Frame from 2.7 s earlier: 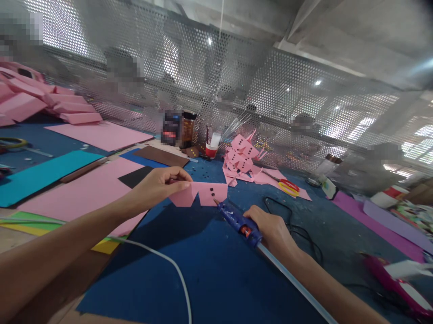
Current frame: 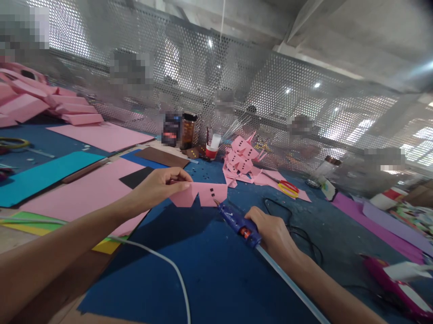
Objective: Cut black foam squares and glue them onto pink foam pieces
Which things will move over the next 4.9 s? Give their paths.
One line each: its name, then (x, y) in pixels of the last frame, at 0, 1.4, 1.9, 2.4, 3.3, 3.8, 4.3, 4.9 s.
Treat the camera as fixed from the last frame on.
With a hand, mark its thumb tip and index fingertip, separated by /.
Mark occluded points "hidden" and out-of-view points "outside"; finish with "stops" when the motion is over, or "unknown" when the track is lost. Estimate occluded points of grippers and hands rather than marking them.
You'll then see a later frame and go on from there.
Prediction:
notched pink foam piece with black squares: (199, 192) (188, 174) (176, 170) (176, 171) (178, 172) (180, 173) (190, 185) (193, 189)
blue hot glue gun: (240, 225) (248, 208) (236, 198) (235, 199) (235, 197) (241, 201) (239, 220) (235, 222)
left hand: (191, 183)/(191, 185) (180, 169)/(180, 169) (166, 165)/(166, 165) (167, 166)/(165, 166) (169, 167)/(169, 167) (172, 168)/(173, 169) (185, 178)/(182, 179) (185, 182)/(185, 183)
right hand: (250, 229)/(247, 227) (242, 216)/(250, 221) (234, 207)/(241, 215) (233, 207)/(237, 213) (233, 205)/(234, 208) (236, 210)/(241, 214) (241, 227)/(237, 222) (241, 225)/(236, 221)

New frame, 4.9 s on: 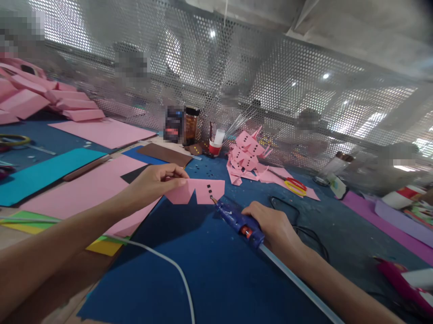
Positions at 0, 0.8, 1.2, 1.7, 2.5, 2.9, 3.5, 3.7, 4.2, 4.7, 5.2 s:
notched pink foam piece with black squares: (196, 187) (196, 188) (196, 189) (196, 187) (196, 187) (204, 195) (238, 215) (243, 209) (237, 204) stops
blue hot glue gun: (242, 223) (240, 223) (238, 224) (245, 219) (242, 220) (262, 197) (281, 199) (288, 195) (298, 195) (250, 228) (244, 230)
left hand: (188, 180)/(188, 181) (188, 181)/(188, 181) (188, 181)/(188, 182) (187, 180)/(188, 181) (188, 179)/(188, 180) (196, 186)/(195, 188) (232, 204)/(229, 206) (219, 194)/(220, 192) (218, 200)/(214, 203) (213, 195)/(211, 197) (213, 197)/(211, 200)
right hand: (248, 227)/(243, 222) (247, 226)/(242, 220) (245, 228)/(240, 222) (250, 225)/(244, 219) (248, 226)/(241, 220) (250, 206)/(248, 203) (263, 211)/(262, 211) (268, 206)/(268, 209) (275, 204)/(274, 202) (245, 240)/(249, 232) (246, 240)/(248, 234)

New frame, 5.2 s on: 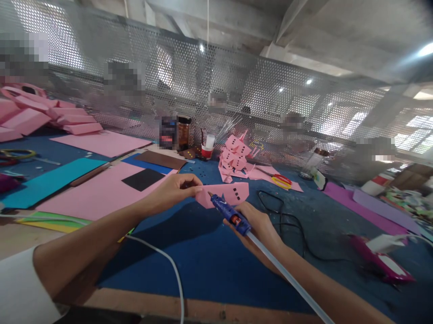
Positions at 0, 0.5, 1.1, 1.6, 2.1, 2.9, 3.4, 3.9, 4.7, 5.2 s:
notched pink foam piece with black squares: (223, 192) (224, 194) (224, 194) (224, 194) (223, 194) (223, 193) (222, 192) (212, 175) (193, 162) (188, 161)
blue hot glue gun: (231, 215) (230, 216) (229, 217) (229, 217) (229, 217) (229, 217) (231, 214) (241, 203) (244, 202) (242, 198)
left hand: (203, 189)/(202, 192) (204, 191)/(203, 194) (205, 191)/(204, 194) (204, 191)/(204, 195) (205, 191)/(203, 195) (204, 191)/(204, 193) (204, 190)/(203, 193) (195, 176)/(195, 179) (178, 165)/(178, 167) (173, 164)/(173, 167)
right hand: (233, 224)/(234, 218) (234, 224)/(233, 219) (238, 226)/(234, 220) (238, 226)/(236, 221) (238, 227)/(238, 225) (241, 225)/(240, 225) (234, 224)/(238, 223) (232, 214)/(235, 218) (240, 209)/(244, 216) (237, 204)/(242, 214)

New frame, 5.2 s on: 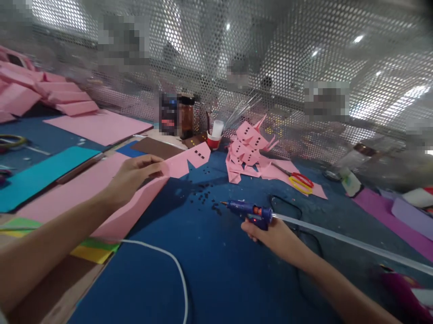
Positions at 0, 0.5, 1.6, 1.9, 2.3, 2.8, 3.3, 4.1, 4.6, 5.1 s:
notched pink foam piece with black squares: (187, 159) (177, 155) (180, 160) (188, 170) (194, 183) (197, 189) (198, 192) stops
blue hot glue gun: (251, 212) (221, 208) (221, 202) (221, 208) (215, 219) (211, 224) (210, 224) (210, 223) stops
left hand: (166, 165)/(167, 167) (154, 162)/(156, 164) (159, 166)/(161, 169) (167, 174)/(169, 176) (173, 183)/(174, 188) (176, 187)/(177, 191) (177, 189)/(177, 193) stops
right hand: (243, 222)/(249, 231) (214, 219)/(220, 223) (213, 212)/(220, 218) (210, 216)/(221, 220) (219, 223)/(214, 218) (219, 223)/(213, 216) (217, 222)/(213, 216) (220, 220)/(214, 214) (218, 221)/(214, 215) (216, 221)/(215, 214)

